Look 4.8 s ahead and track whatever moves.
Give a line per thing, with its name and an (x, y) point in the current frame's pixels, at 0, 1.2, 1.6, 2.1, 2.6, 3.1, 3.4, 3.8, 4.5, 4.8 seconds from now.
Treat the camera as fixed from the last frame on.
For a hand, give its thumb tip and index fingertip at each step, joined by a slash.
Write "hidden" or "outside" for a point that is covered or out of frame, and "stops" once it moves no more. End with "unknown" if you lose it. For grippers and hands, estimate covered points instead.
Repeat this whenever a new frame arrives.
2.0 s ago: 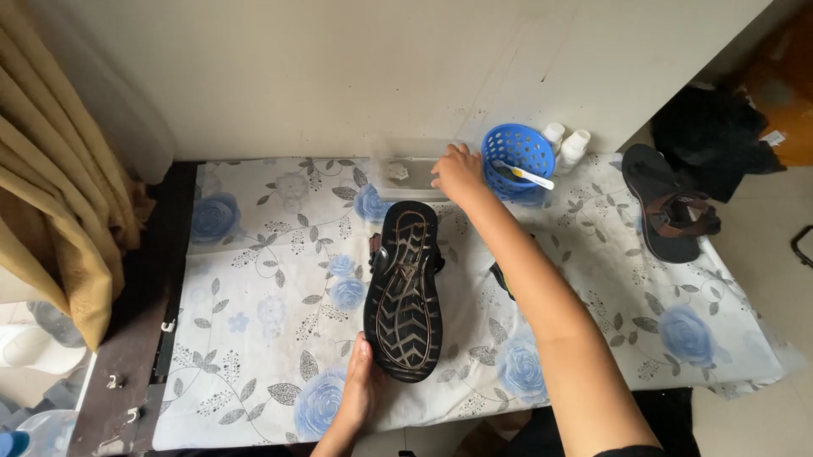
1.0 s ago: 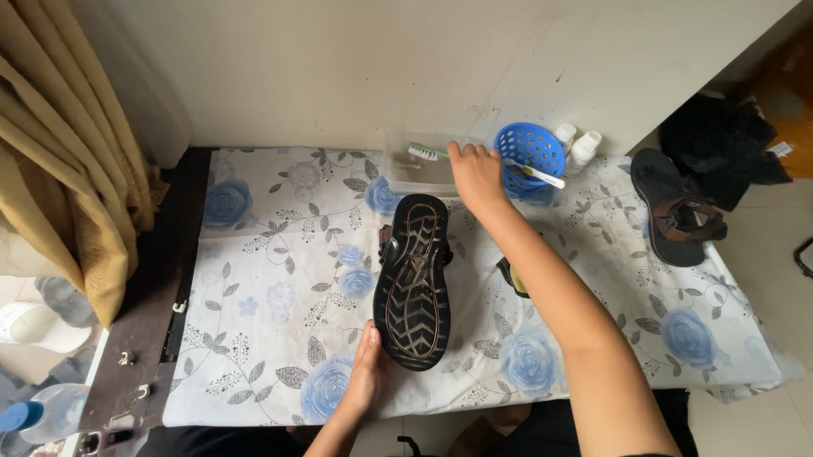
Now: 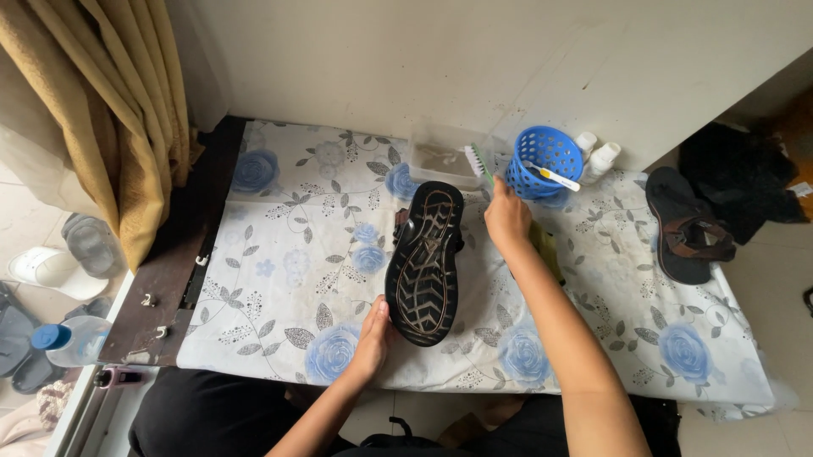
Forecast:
green scrub brush with white bristles: (483, 169) (476, 172) (497, 144) (476, 176) (483, 185) (443, 301) (418, 287) (426, 325) (417, 293) (428, 334)
left hand: (385, 302)/(406, 302) (388, 310)/(405, 301) (390, 311)/(407, 303) (390, 312)/(405, 303) (389, 311)/(403, 300) (384, 305)/(401, 304) (389, 310)/(405, 320) (395, 312)/(402, 321) (402, 316)/(398, 324) (400, 312)/(401, 314)
right hand: (499, 204)/(497, 176) (491, 202)/(492, 178) (500, 192)/(502, 155) (492, 216)/(488, 183) (493, 222)/(493, 195) (460, 335)/(451, 311) (428, 315)/(423, 297) (436, 352)/(428, 338) (420, 315)/(417, 306) (430, 363)/(431, 351)

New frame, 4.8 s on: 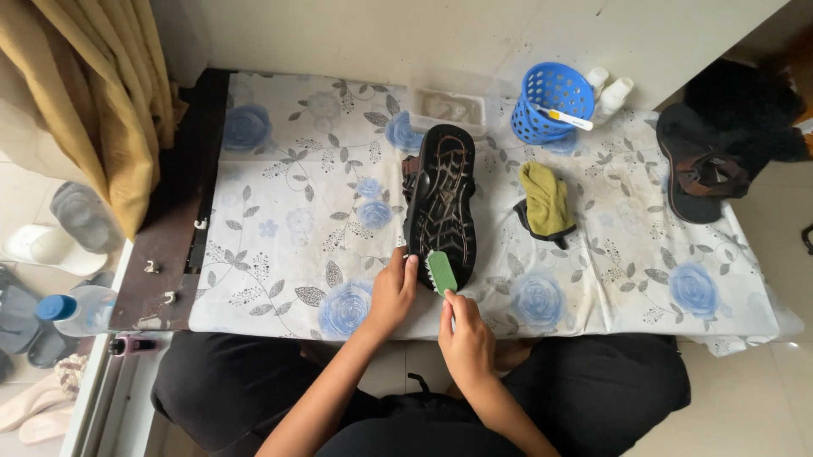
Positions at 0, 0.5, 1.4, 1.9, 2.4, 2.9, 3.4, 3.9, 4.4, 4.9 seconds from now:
green scrub brush with white bristles: (443, 278) (432, 257) (419, 247) (421, 237) (426, 240) (429, 249) (444, 292) (432, 294) (431, 293) (427, 311)
black sandal with brown straps and patterned sole: (441, 206) (439, 206) (436, 200) (437, 198) (439, 201) (441, 209) (440, 227) (433, 237) stops
left hand: (414, 258)/(413, 261) (400, 251)/(408, 253) (395, 248)/(407, 245) (401, 252)/(405, 248) (409, 256)/(410, 251) (415, 264)/(413, 260) (414, 272)/(410, 272) (403, 275)/(403, 277) (407, 277)/(404, 280) (402, 276)/(405, 284)
right hand: (447, 306)/(447, 295) (436, 281)/(429, 267) (420, 267)/(420, 253) (420, 260)/(420, 243) (426, 264)/(427, 246) (430, 273)/(430, 254) (444, 317)/(444, 300) (434, 316)/(434, 301) (431, 312)/(432, 298) (429, 334)/(428, 318)

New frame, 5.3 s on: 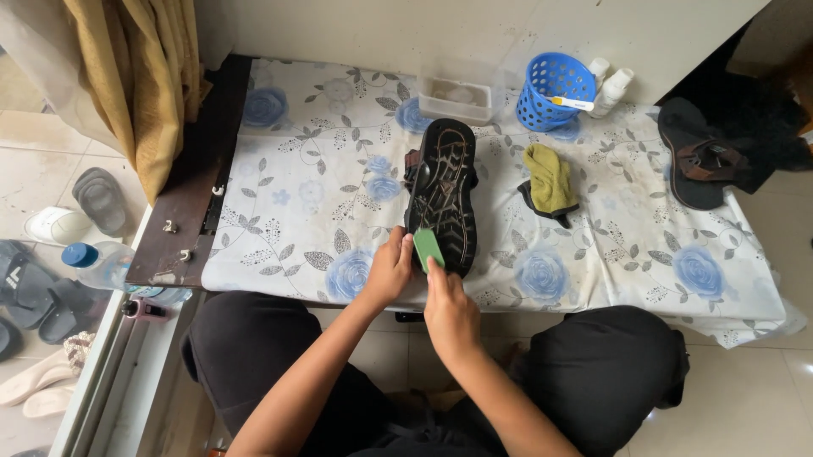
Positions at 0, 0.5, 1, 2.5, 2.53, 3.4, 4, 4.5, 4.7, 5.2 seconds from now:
green scrub brush with white bristles: (429, 254) (430, 235) (430, 211) (442, 221) (442, 213) (458, 271) (455, 272) (455, 265) (449, 243) (444, 253)
right hand: (431, 281)/(430, 263) (431, 260)/(430, 243) (429, 233)/(431, 217) (444, 244)/(444, 225) (443, 241)/(444, 222) (459, 296)/(457, 275) (456, 297)/(456, 279) (455, 293)/(453, 271) (451, 269)/(447, 247) (444, 282)/(443, 257)

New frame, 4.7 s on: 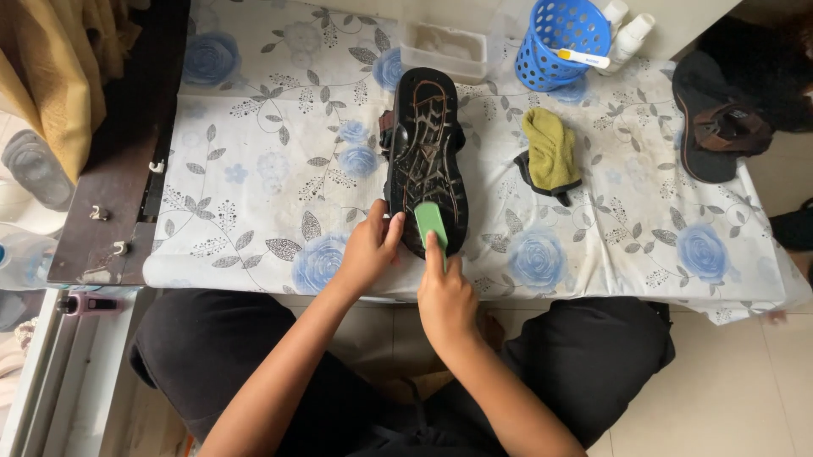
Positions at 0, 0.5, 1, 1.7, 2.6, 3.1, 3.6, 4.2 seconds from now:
green scrub brush with white bristles: (432, 231) (427, 243) (427, 253) (424, 200) (452, 32) (478, 45) (449, 220) (456, 238)
right hand: (435, 261)/(430, 236) (427, 276)/(425, 248) (427, 288)/(425, 260) (427, 238)/(424, 203) (467, 45)/(469, 43) (485, 59)/(476, 46) (458, 237)/(454, 224) (462, 227)/(485, 238)

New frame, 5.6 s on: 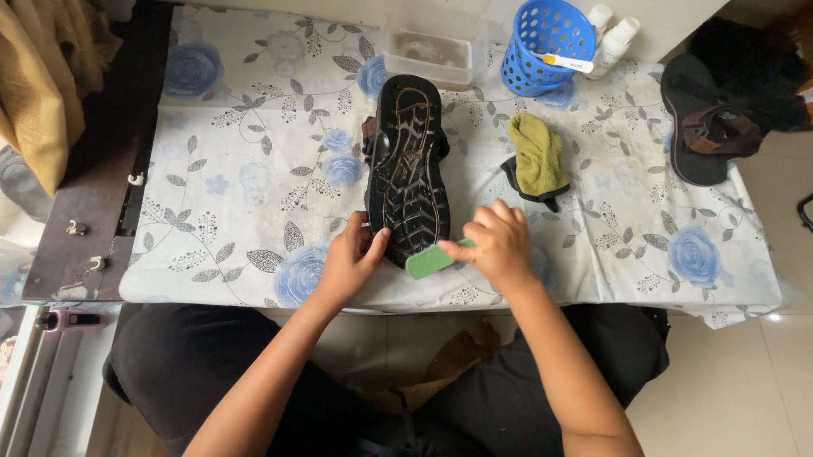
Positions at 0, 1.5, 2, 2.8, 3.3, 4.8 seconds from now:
green scrub brush with white bristles: (441, 256) (450, 252) (473, 249) (464, 255) (425, 263) (426, 258)
right hand: (439, 247)/(477, 245) (448, 243)/(482, 254) (472, 240)/(504, 254) (463, 248)/(493, 256) (423, 256)/(457, 267) (427, 252)/(455, 265)

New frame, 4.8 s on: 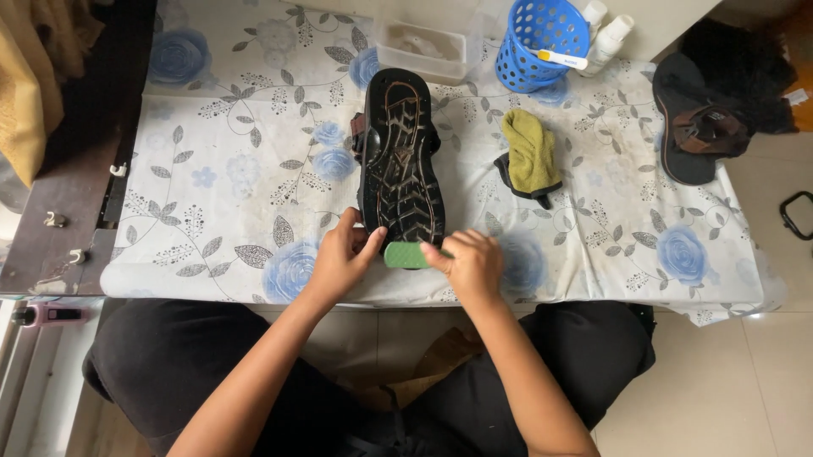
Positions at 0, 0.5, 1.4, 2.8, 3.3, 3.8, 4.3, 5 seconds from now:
green scrub brush with white bristles: (418, 255) (439, 253) (458, 260) (418, 273) (400, 262) (393, 258) (395, 255) (378, 201)
left hand: (379, 232)/(367, 230) (378, 233)/(366, 230) (379, 232)/(365, 228) (366, 221)/(366, 239) (356, 218)/(366, 241) (358, 221)/(367, 242) stops
right hand: (419, 249)/(448, 262) (439, 247)/(467, 259) (457, 257)/(486, 269) (424, 294)/(433, 268) (404, 289)/(396, 265) (398, 289)/(387, 263) (398, 284)/(390, 258) (379, 230)/(374, 208)

